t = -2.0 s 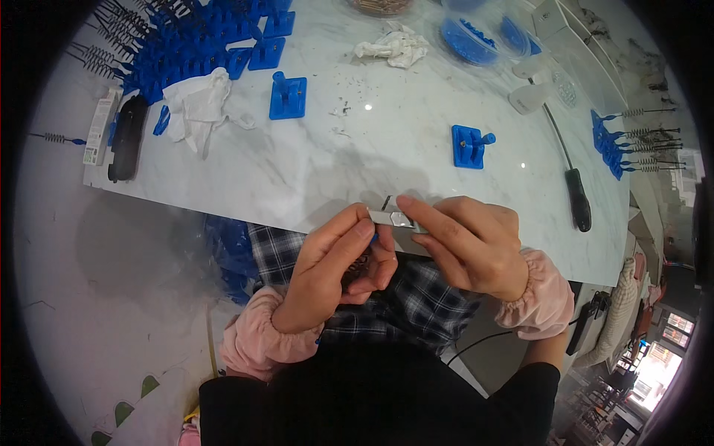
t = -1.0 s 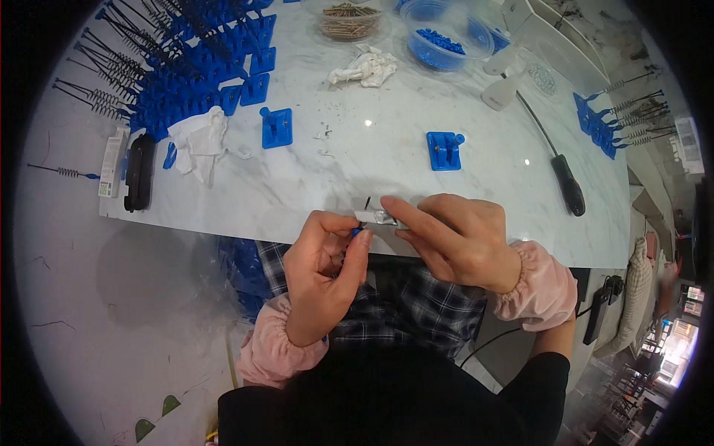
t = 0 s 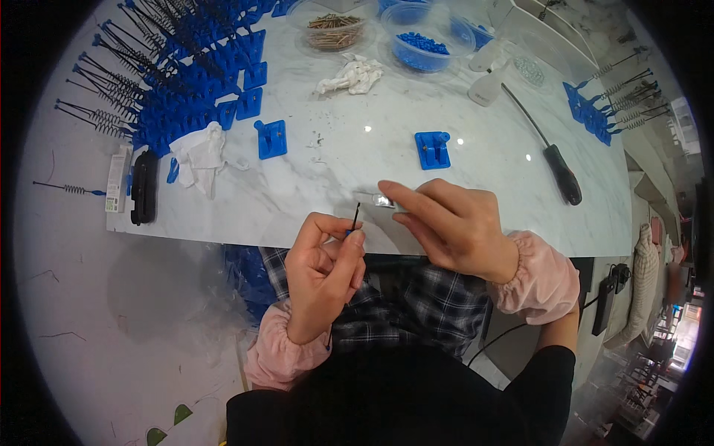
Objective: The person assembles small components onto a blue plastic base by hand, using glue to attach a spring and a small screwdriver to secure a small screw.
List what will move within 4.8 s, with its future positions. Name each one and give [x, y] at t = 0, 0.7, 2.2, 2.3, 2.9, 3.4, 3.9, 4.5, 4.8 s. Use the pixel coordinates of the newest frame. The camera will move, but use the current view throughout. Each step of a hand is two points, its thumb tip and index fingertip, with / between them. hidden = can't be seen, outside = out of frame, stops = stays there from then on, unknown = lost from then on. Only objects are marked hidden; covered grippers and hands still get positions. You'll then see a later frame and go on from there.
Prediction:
black spring antenna with blue ends: [348, 239] [377, 257] [441, 286] [442, 285] [439, 279] [445, 291] [451, 301] [448, 306] [440, 299]
mint green utility knife: [404, 207] [487, 162] [495, 171] stops
left hand: [361, 236]/[356, 227] [370, 231]/[378, 221] [427, 258]/[426, 251] [423, 256]/[420, 250] [398, 241]/[391, 240] [398, 238]/[405, 232] [391, 238]/[398, 234] [390, 251]/[395, 253] [393, 263]/[392, 273]
right hand: [404, 224]/[387, 191] [494, 178]/[495, 155] [428, 299]/[416, 272] [426, 293]/[425, 262] [425, 286]/[422, 255] [443, 286]/[409, 276] [446, 283]/[412, 285] [444, 281]/[407, 299] [434, 298]/[409, 291]

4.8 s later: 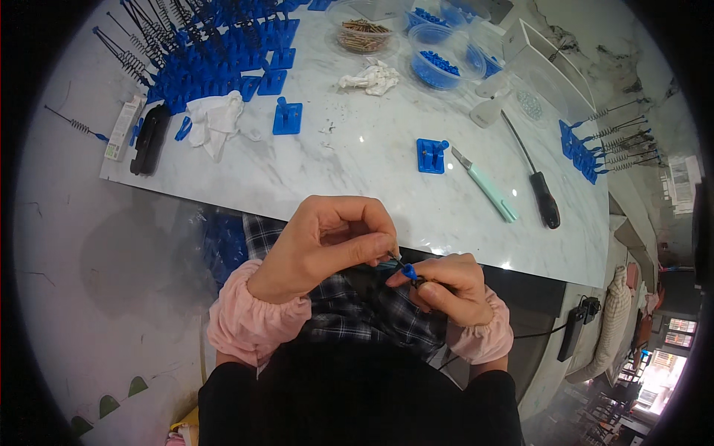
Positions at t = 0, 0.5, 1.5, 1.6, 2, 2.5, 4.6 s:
black spring antenna with blue ends: [423, 287] [432, 293] [475, 247] [476, 247] [474, 246] [480, 243] [481, 239]
left hand: [385, 243]/[383, 253] [390, 233]/[394, 241] [343, 87]/[341, 84] [348, 92]/[343, 87] [360, 110]/[346, 84] [349, 34]/[339, 34] [69, 390]/[39, 296]
right hand: [415, 287]/[393, 278] [433, 283]/[395, 284] [475, 223]/[445, 215] [474, 222]/[445, 216] [471, 220]/[443, 215] [478, 223]/[449, 215] [480, 223]/[450, 216]

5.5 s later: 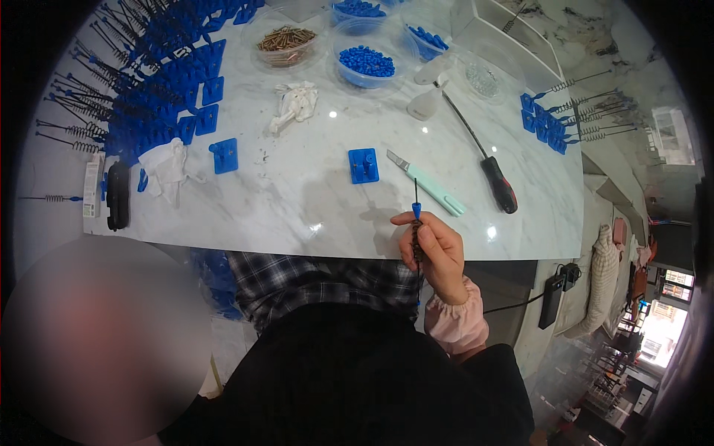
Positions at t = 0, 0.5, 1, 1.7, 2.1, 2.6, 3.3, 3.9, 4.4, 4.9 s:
black spring antenna with blue ends: [417, 244] [482, 196] [432, 166] [395, 158] stops
blue plastic base: [364, 166] [364, 166] [364, 166] [364, 166] [353, 172] [351, 176] [351, 177] [341, 172] stops
small white glue bottle: [424, 105] [424, 105] [424, 105] [424, 105] [424, 105] [424, 105] [424, 105] [424, 105] [432, 106] [420, 165]
left hand: [116, 428]/[104, 416] [114, 423]/[104, 417] [155, 327]/[126, 315] [228, 294]/[214, 291] [352, 195]/[337, 146] [353, 194]/[335, 151] [355, 193]/[337, 155] [342, 195]/[331, 151] [321, 194]/[303, 156] [263, 214]/[239, 189]
right hand: [414, 227]/[386, 221] [472, 189]/[473, 169] [450, 176]/[448, 156] [407, 186]/[407, 156] [359, 179]/[356, 158] [362, 177]/[354, 161] [362, 178]/[356, 159] [422, 121]/[436, 93] [424, 122]/[432, 96] [424, 171]/[425, 147]

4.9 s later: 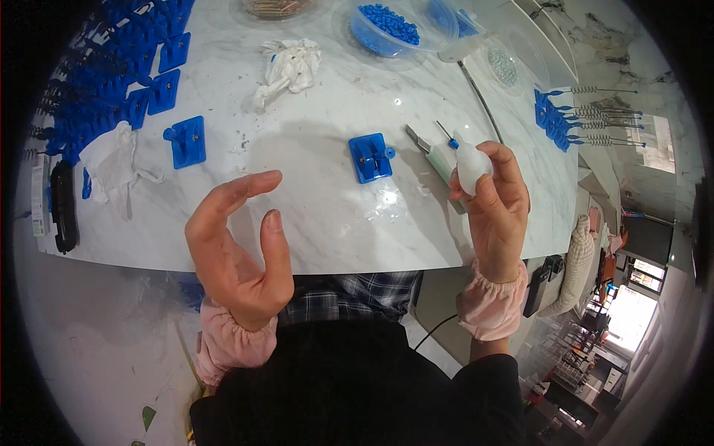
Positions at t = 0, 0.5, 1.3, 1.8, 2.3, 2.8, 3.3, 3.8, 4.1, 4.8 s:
small white glue bottle: [472, 167] [457, 176] [450, 196] [452, 208] [461, 185] [482, 141] [491, 109] [467, 96] [448, 108] [443, 108]
left hand: [267, 212]/[239, 179] [265, 212]/[247, 180] [269, 213]/[253, 182] [266, 212]/[253, 179] [267, 212]/[251, 180] [267, 210]/[250, 179] [264, 210]/[248, 178] [268, 213]/[251, 181] [265, 215]/[248, 187] [272, 217]/[255, 189]
right hand: [480, 176]/[473, 145] [474, 183]/[469, 149] [456, 225]/[472, 205] [439, 236]/[472, 203] [457, 211]/[469, 161] [498, 156]/[482, 120] [519, 113]/[490, 83] [498, 94]/[465, 70] [485, 101]/[451, 82] [472, 102]/[444, 84]

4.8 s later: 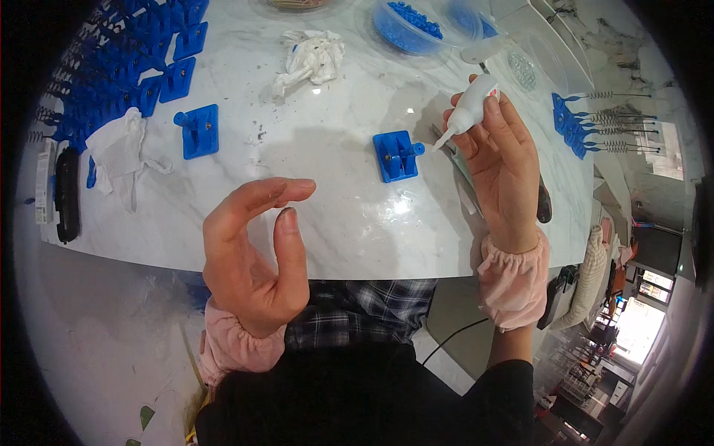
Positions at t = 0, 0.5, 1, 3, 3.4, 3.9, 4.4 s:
small white glue bottle: [470, 106] [469, 103] [472, 103] [487, 106] [490, 106] [510, 96] [530, 98]
left hand: [286, 215]/[269, 181] [373, 253]/[398, 200] [352, 245]/[379, 204] unknown
right hand: [498, 101]/[468, 83] [492, 98]/[468, 81] [495, 100]/[479, 77] [508, 109]/[501, 80] [512, 108]/[505, 81] [539, 103]/[515, 85] [529, 104]/[524, 79]

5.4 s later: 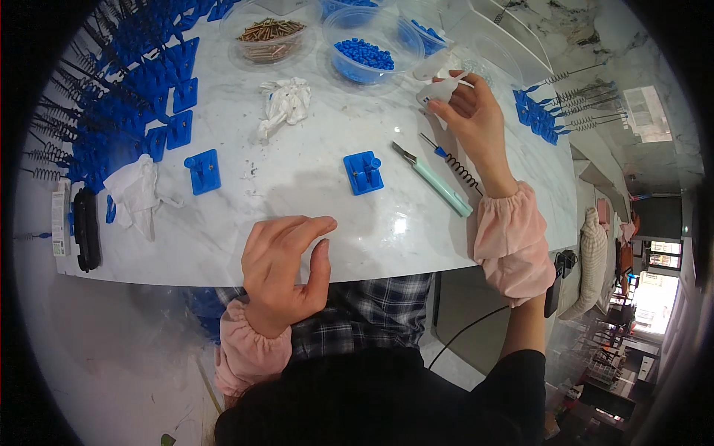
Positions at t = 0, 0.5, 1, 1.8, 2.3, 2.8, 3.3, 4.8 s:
black spring antenna with blue ends: [463, 173] [463, 173] [480, 160] [444, 222] [466, 219] [489, 155] [458, 138] [454, 157]
left hand: [309, 239]/[324, 221] [321, 258]/[342, 236] [379, 398]/[430, 363] [380, 264]/[391, 255] [402, 255]/[405, 250] [349, 184]/[346, 144] [361, 185]/[366, 172] [366, 174]/[372, 159]
right hand: [431, 103]/[448, 76] [455, 172]/[458, 154] [469, 162]/[465, 146] [438, 250]/[422, 237] [472, 230]/[464, 191] [485, 153]/[491, 121] [450, 136]/[454, 110] [434, 153]/[442, 123]

